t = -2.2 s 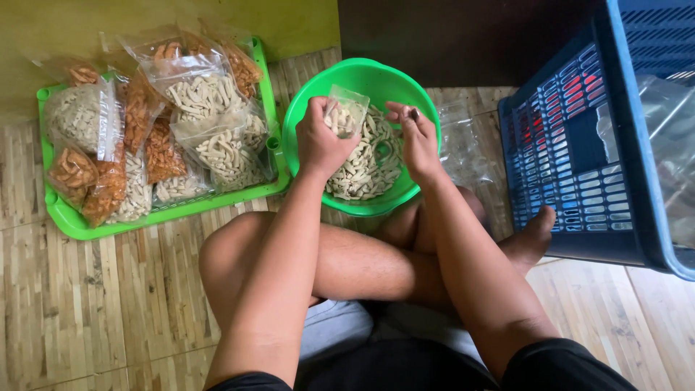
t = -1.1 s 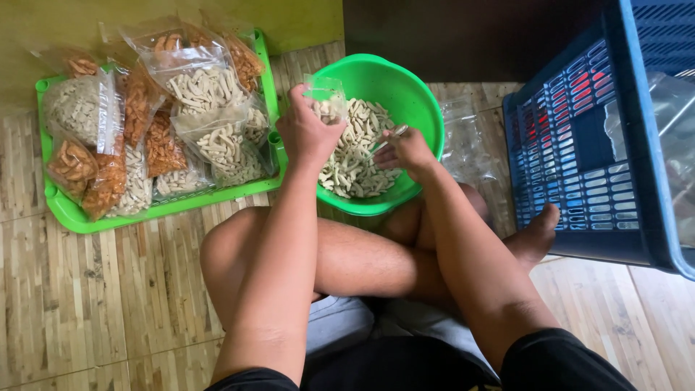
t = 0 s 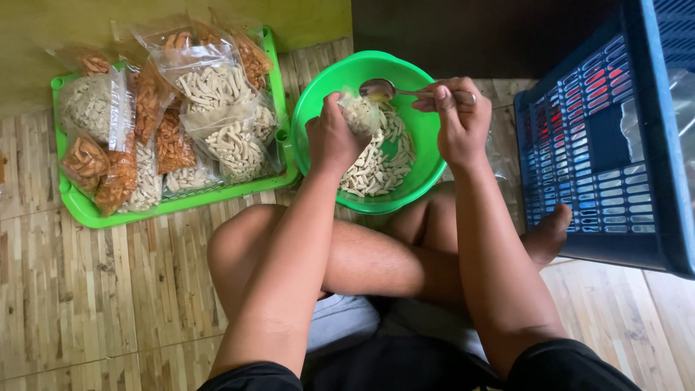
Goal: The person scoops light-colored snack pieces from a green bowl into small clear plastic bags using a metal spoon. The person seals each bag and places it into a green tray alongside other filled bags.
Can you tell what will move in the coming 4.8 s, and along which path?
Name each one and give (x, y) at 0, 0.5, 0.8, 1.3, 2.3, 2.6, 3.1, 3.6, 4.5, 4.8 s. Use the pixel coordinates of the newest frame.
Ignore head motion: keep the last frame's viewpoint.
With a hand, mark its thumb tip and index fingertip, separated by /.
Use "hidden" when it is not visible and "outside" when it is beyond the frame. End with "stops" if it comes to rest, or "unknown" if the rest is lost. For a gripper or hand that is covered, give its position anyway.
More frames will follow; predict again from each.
small clear plastic bag of pale snacks: (361, 113) (344, 109) (340, 109) (341, 108) (353, 114) (353, 113) (366, 122) (359, 114) (328, 107) (353, 107)
metal spoon: (415, 93) (434, 96) (415, 119) (380, 144) (392, 99) (398, 99) (389, 115) (438, 87) (393, 126) (439, 84)
left hand: (370, 131)/(339, 94) (355, 126)/(322, 94) (352, 125)/(319, 94) (351, 125)/(317, 93) (367, 119)/(329, 96) (362, 121)/(331, 93) (367, 128)/(349, 97) (367, 135)/(344, 114) (342, 118)/(316, 110) (366, 120)/(340, 109)
right hand: (442, 88)/(430, 90) (461, 87)/(451, 93) (409, 114)/(412, 118) (380, 135)/(380, 142) (409, 89)/(405, 98) (418, 96)/(406, 100) (396, 106)/(396, 117) (473, 77)/(467, 85) (413, 105)/(410, 114) (474, 66)/(465, 77)

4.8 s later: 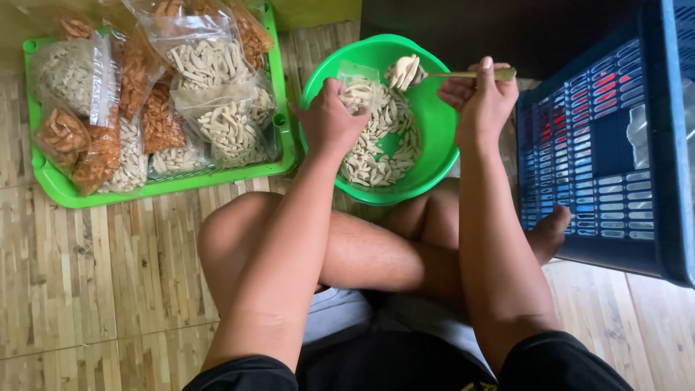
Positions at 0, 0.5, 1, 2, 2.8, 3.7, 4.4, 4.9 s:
small clear plastic bag of pale snacks: (357, 93) (363, 99) (364, 95) (371, 68) (379, 80) (392, 77) (372, 103) (379, 109)
metal spoon: (450, 75) (410, 84) (440, 78) (411, 103) hidden hidden (401, 104) (408, 113)
left hand: (371, 108)/(344, 95) (377, 109)/(351, 99) (372, 108)/(347, 91) (406, 68)/(351, 55) (420, 54)/(356, 52) (394, 93)/(390, 46) (382, 113)/(361, 88) (401, 130)/(354, 89)
right hand: (488, 58)/(477, 69) (422, 74)/(421, 83) (470, 66)/(463, 76) (402, 101)/(396, 113) (387, 109)/(415, 91) (389, 88)/(393, 69) (387, 108)/(393, 100) (400, 113)/(399, 119)

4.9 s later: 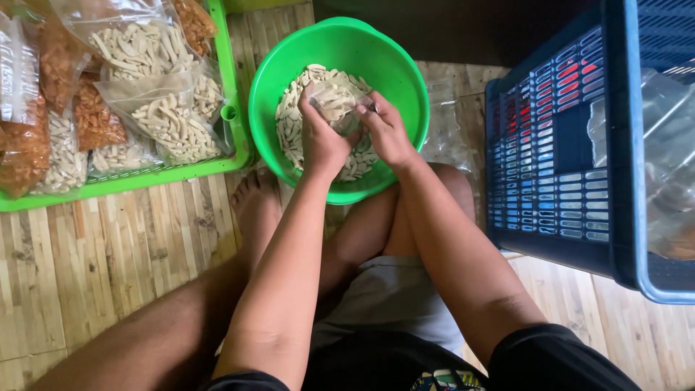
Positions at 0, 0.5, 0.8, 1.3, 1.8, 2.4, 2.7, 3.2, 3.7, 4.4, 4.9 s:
metal spoon: (369, 108) (373, 112) (368, 114) (374, 112) (377, 112) (381, 107) (382, 105) (386, 104) (380, 108) (377, 111) (360, 112)
left hand: (362, 126)/(309, 81) (357, 122)/(313, 81) (349, 123)/(312, 87) (363, 119)/(319, 84) (357, 121)/(326, 89) (347, 129)/(327, 90) (325, 111)/(324, 112) (318, 103)/(314, 112) (313, 104)/(312, 110) (311, 105)/(311, 110) (348, 139)/(311, 100)
right hand: (361, 107)/(360, 114) (349, 114)/(368, 123) (331, 121)/(354, 120) (353, 114)/(366, 123) (347, 123)/(368, 124) (363, 108)/(372, 109) (365, 105)/(372, 108) (367, 102)/(378, 107) (364, 106)/(374, 109) (359, 110)/(371, 112) (346, 110)/(363, 118)

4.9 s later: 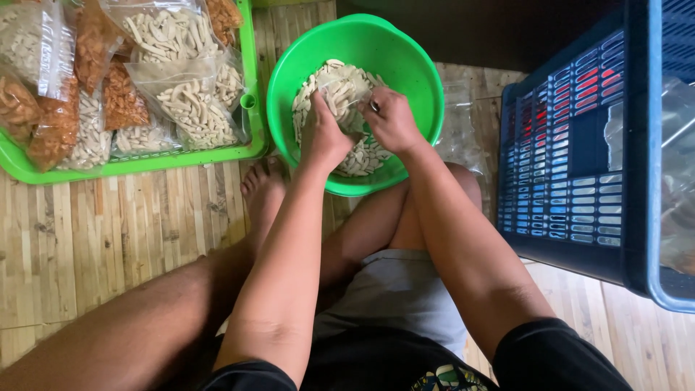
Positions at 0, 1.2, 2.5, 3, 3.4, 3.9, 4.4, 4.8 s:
small clear plastic bag of pale snacks: (345, 100) (344, 89) (324, 89) (319, 97) (318, 88) (341, 93) (302, 101) (330, 75)
metal spoon: (374, 106) (412, 114) (399, 86) (408, 79) (390, 92) (384, 90) (378, 95) (375, 86)
left hand: (360, 133)/(326, 92) (379, 108)/(331, 75) (353, 92)/(306, 71) (347, 98)/(295, 73) (347, 88)/(297, 71) (364, 92)/(324, 65) (319, 93)/(293, 73) (348, 110)/(310, 49)
right hand: (360, 103)/(376, 112) (431, 55)/(427, 76) (429, 67)/(421, 69) (432, 69)/(420, 61) (398, 81)/(396, 72) (384, 65)/(389, 83) (395, 69)/(395, 81) (377, 69)/(371, 78)

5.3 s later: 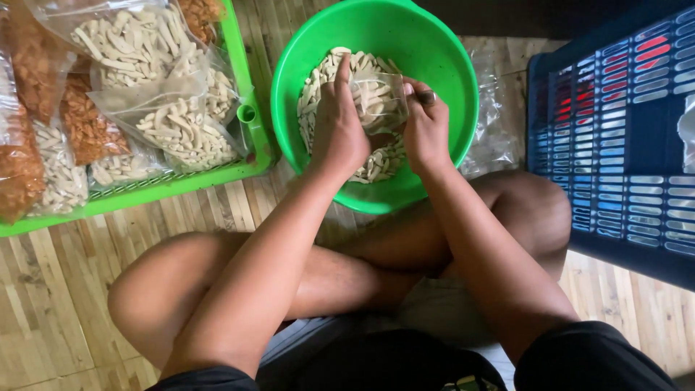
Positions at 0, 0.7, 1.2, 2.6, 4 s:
small clear plastic bag of pale snacks: (377, 102) (342, 91) (333, 89) (352, 94) (357, 102)
metal spoon: (420, 99) (410, 86) (384, 124) (421, 85) (445, 63)
left hand: (350, 120)/(343, 55) (353, 117)/(331, 68) (345, 114)/(320, 57) (361, 117)/(328, 71) (374, 121)/(335, 80)
right hand: (408, 86)/(394, 81) (416, 82)/(415, 89) (375, 119)/(374, 120) (425, 78)/(433, 83) (470, 38)/(484, 46)

